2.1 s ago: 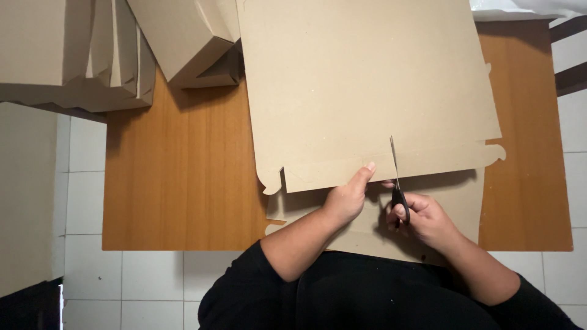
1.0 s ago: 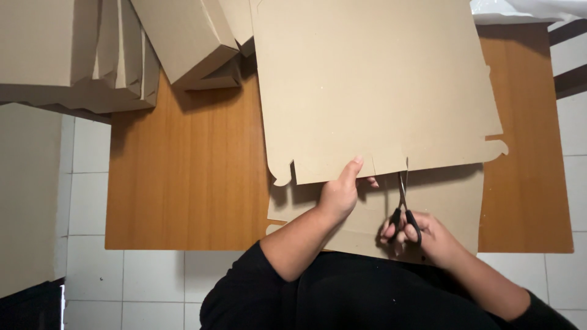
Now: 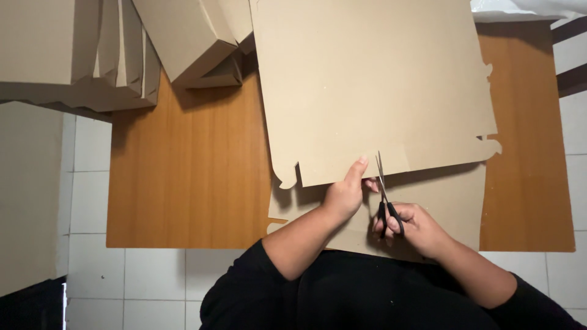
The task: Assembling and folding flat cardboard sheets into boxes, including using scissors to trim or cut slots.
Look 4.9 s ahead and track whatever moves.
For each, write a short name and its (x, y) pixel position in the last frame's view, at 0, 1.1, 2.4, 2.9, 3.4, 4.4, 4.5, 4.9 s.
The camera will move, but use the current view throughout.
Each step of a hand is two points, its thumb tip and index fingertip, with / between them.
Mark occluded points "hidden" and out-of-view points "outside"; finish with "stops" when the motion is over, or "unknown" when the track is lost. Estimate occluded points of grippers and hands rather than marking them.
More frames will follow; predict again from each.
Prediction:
black-handled scissors: (384, 196) (386, 196) (387, 190) (387, 181) (385, 180) (497, 168) (494, 169) (500, 180)
die-cut cardboard box sheet: (372, 77) (374, 78) (373, 80) (375, 82) (374, 83) (364, 73) (363, 76) (370, 99)
left hand: (363, 158)/(378, 174) (365, 159)/(378, 179) (368, 163)/(380, 185) (370, 167)/(377, 193) (368, 166)/(378, 188) (344, 152)/(355, 163) (344, 154)/(355, 166) (340, 183)/(348, 197)
right hand: (386, 219)/(380, 229) (388, 222)/(381, 229) (390, 213)/(383, 223) (394, 200)/(377, 210) (389, 199)/(371, 196) (495, 189)/(520, 192) (494, 189)/(507, 190) (490, 130)/(470, 131)

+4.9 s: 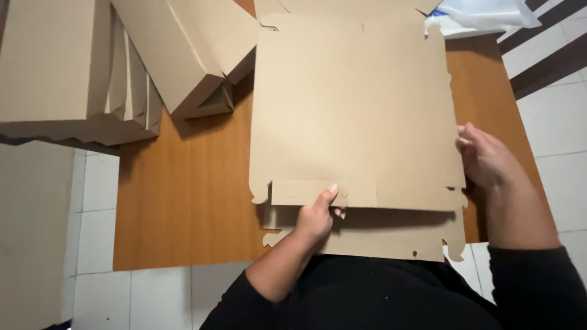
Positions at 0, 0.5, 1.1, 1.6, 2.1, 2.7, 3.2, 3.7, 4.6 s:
die-cut cardboard box sheet: (354, 108) (411, 70) (335, 162) (366, 163) (375, 144) (368, 143) (366, 143) (365, 144) (363, 138)
left hand: (332, 187)/(341, 199) (331, 201)/(343, 214) (246, 189)/(267, 157) (270, 161)/(270, 147) (308, 242)/(292, 192) (305, 239)/(283, 219) (298, 235)/(279, 217) (296, 233)/(279, 216) (300, 226)/(279, 206)
right hand: (466, 128)/(450, 132) (496, 119)/(508, 94) (411, 216)/(394, 202) (404, 249)/(380, 227) (404, 231)/(405, 204) (406, 229)/(406, 203) (389, 236)/(394, 210) (385, 235)/(389, 215) (382, 218)/(381, 214)

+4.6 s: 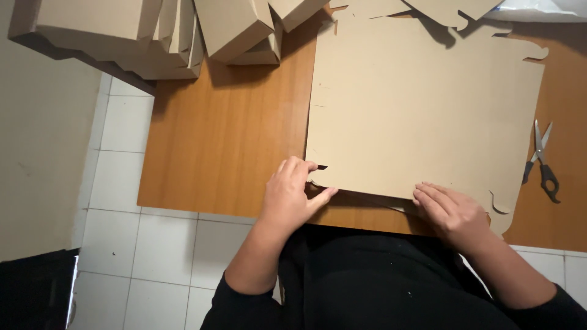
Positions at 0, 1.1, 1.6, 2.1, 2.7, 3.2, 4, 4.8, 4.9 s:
die-cut cardboard box sheet: (418, 108) (418, 109) (419, 101) (424, 100) (422, 104) (409, 104) (407, 100) (426, 133) (425, 139)
left hand: (334, 190)/(315, 167) (343, 189)/(349, 178) (390, 177)/(377, 175) (375, 172)/(357, 155) (390, 176)/(376, 172) (379, 169)/(358, 173) (377, 169)/(358, 171) (335, 160)/(331, 139) (337, 143)/(322, 121)
right hand: (418, 197)/(418, 193) (423, 197)/(418, 183) (415, 173)/(436, 179) (439, 166)/(447, 165) (487, 197)/(496, 164) (490, 200)/(495, 189) (493, 182)/(500, 166) (530, 177)/(533, 175) (531, 167)/(527, 158)

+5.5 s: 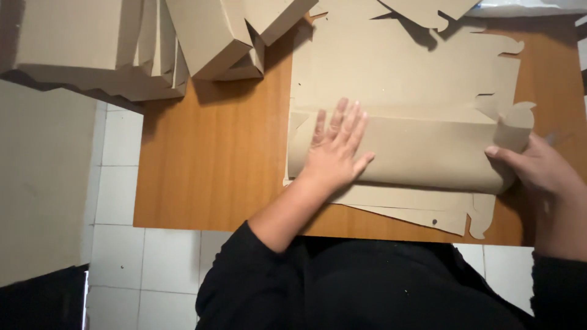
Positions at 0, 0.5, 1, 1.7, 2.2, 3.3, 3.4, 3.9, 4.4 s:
left hand: (372, 155)/(362, 112) (373, 163)/(361, 122) (377, 168)/(357, 120) (371, 170)/(347, 120) (371, 168)/(341, 118) (374, 172)/(339, 117) (373, 172)/(337, 117) (374, 170)/(333, 117) (375, 171)/(332, 117)
right hand: (491, 149)/(492, 124) (487, 150)/(488, 126) (491, 152)/(491, 134) (487, 138)/(488, 130) (489, 142)/(487, 143) (486, 143)/(492, 146) (488, 141)/(487, 144) (487, 140)/(485, 142) (493, 137)/(502, 132)

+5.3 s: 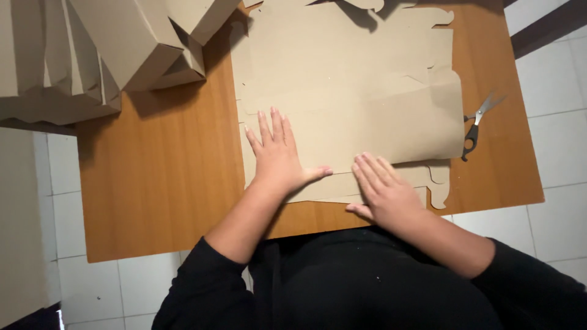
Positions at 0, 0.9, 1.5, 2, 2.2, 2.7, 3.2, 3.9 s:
die-cut cardboard box sheet: (353, 131) (350, 127) (355, 138) (371, 136) (377, 131) (371, 125) (357, 128) (357, 134)
left hand: (332, 172)/(280, 115) (284, 175)/(264, 137) (281, 195)/(245, 148) (279, 199)/(245, 153) (275, 196)/(237, 162) (267, 178)/(238, 147) (274, 165)/(243, 144) (316, 167)/(309, 134)
right hand: (346, 207)/(356, 163) (407, 191)/(430, 153) (425, 172)/(458, 133) (475, 137)/(483, 131) (496, 124)/(496, 127) (493, 159)/(492, 132) (468, 134)/(468, 129) (438, 143)/(437, 133)

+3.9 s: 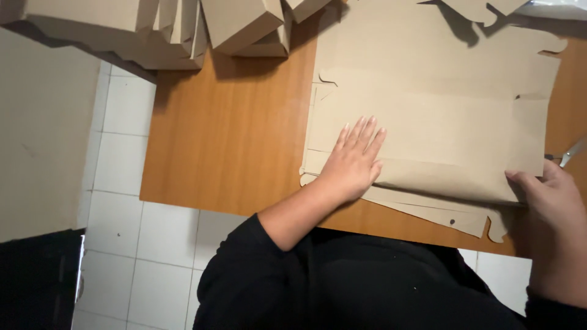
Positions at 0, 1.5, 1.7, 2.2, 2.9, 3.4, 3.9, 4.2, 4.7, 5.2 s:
die-cut cardboard box sheet: (427, 142) (437, 142) (435, 140) (434, 140) (439, 136) (433, 135) (426, 135) (424, 136) (429, 144) (430, 139)
left hand: (378, 163)/(381, 129) (381, 174)/(385, 136) (382, 173)/(385, 134) (383, 179)/(384, 132) (383, 183)/(384, 131) (381, 180)/(384, 129) (384, 182)/(386, 128) (383, 181)/(385, 128) (347, 176)/(352, 144) (337, 167)/(340, 136)
right hand: (511, 174)/(511, 164) (532, 199)/(534, 194) (528, 188)/(525, 174) (525, 188)/(525, 177) (544, 177)/(568, 164) (379, 215)/(396, 182) (431, 218)/(451, 194) (458, 223)/(481, 202) (468, 232)/(490, 210) (487, 225)/(508, 204)

